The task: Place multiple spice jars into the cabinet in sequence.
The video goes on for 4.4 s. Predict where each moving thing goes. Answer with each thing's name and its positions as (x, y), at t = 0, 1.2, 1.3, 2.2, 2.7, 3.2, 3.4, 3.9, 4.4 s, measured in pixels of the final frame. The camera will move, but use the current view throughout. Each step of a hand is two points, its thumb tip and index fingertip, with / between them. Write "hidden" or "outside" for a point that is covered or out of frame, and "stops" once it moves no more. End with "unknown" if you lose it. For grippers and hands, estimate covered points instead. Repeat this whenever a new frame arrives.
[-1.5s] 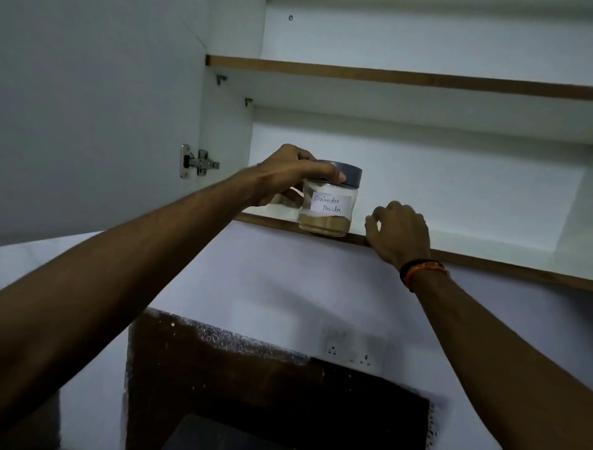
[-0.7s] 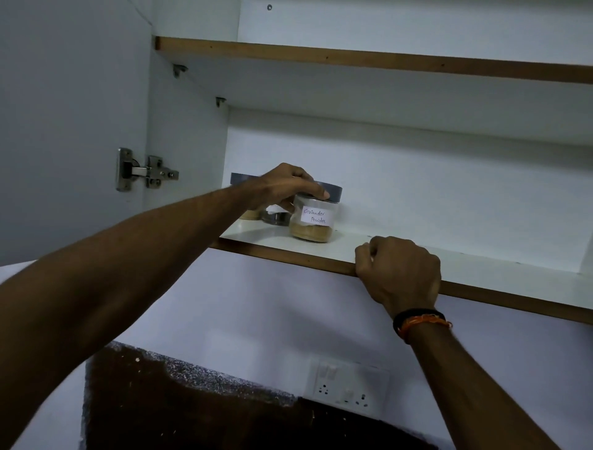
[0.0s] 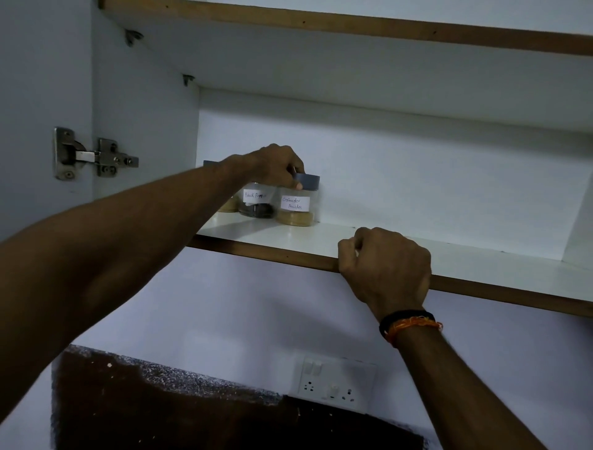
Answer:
left hand: (301, 186)/(296, 180) (278, 182)/(280, 161) (273, 182)/(277, 163) (264, 378)/(265, 322) outside outside outside outside outside
right hand: (355, 237)/(363, 260) (356, 238)/(365, 261) (356, 237)/(365, 262) (320, 375)/(328, 318) outside outside outside outside outside

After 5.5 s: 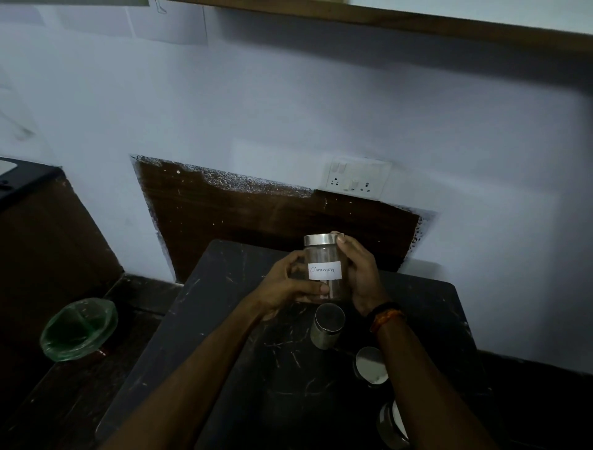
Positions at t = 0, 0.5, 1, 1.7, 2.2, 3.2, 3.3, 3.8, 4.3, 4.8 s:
cinnamon jar with silver lid: (324, 267) (334, 264) (334, 243) (353, 33) outside outside outside outside outside outside
left hand: (325, 291)/(320, 257) (330, 260)/(324, 250) (340, 222)/(334, 219) outside outside outside outside outside outside outside
right hand: (339, 239)/(328, 237) (343, 235)/(332, 236) (351, 212)/(332, 211) (419, 49)/(406, 63) outside outside/(428, 20) outside/(428, 20) outside/(426, 18) outside/(426, 19) outside/(428, 19)

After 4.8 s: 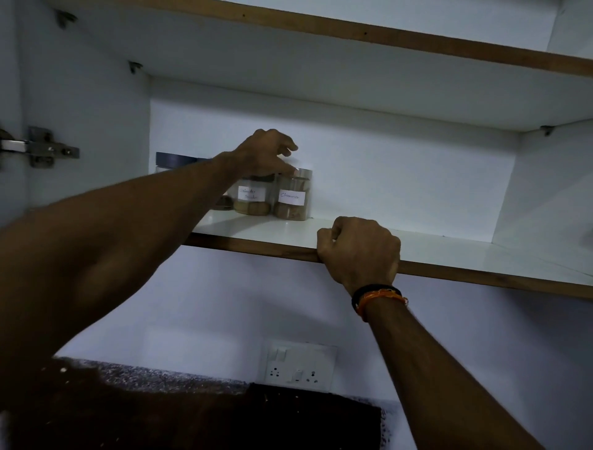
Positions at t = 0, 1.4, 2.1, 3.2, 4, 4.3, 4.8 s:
left hand: (296, 173)/(291, 149) outside outside outside outside outside outside
right hand: (331, 226)/(339, 244) outside outside outside outside outside outside

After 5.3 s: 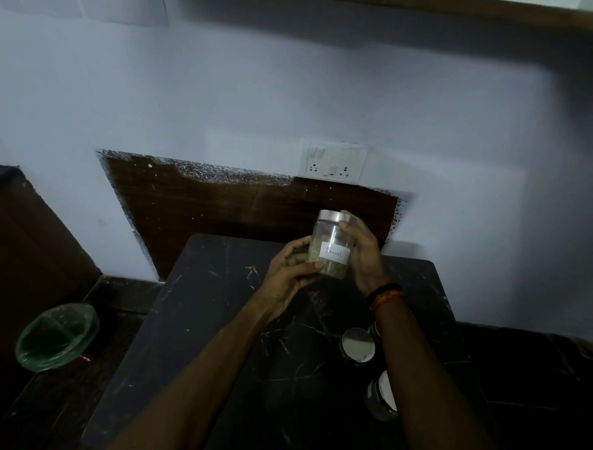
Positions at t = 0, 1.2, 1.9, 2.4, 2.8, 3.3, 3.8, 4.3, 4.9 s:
fennel jar with silver lid: (332, 244) (372, 138) outside outside outside outside outside outside outside
left hand: (321, 266)/(317, 241) (393, 104)/(382, 104) outside outside outside outside outside outside outside
right hand: (338, 225)/(340, 215) (421, 84)/(391, 85) outside outside/(451, 8) outside/(452, 4) outside/(451, 4) outside/(451, 4) outside/(452, 2) outside/(455, 2)

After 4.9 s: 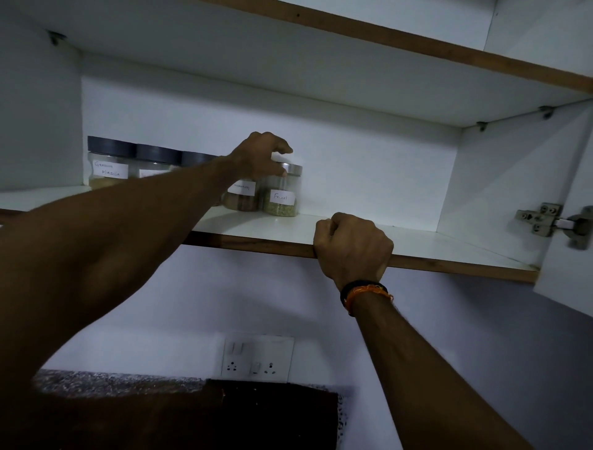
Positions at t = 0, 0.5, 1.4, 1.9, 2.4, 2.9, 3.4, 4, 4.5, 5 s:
left hand: (284, 170)/(285, 151) (278, 216)/(279, 195) outside outside outside outside outside outside outside outside
right hand: (333, 221)/(336, 245) (328, 229)/(338, 260) outside outside outside outside outside outside outside outside

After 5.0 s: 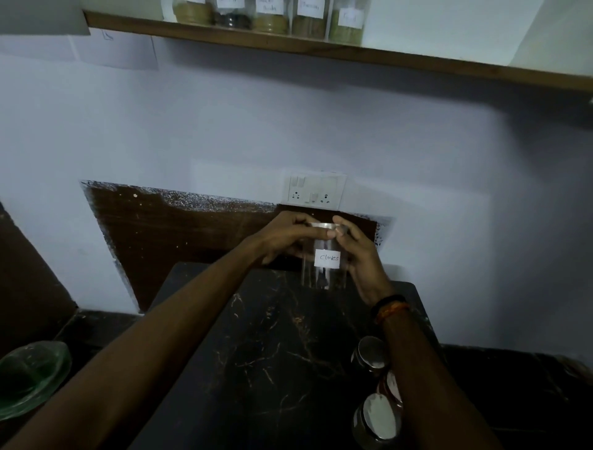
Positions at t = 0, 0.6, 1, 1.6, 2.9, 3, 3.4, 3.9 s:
cloves jar with silver lid: (325, 256) (371, 111) outside outside (389, 18) stops
left hand: (329, 233)/(326, 230) (378, 76)/(367, 80) outside outside outside stops
right hand: (337, 229)/(335, 217) (407, 87)/(388, 98) (436, 29)/(430, 36) (430, 40)/(430, 65) (432, 33)/(427, 58) stops

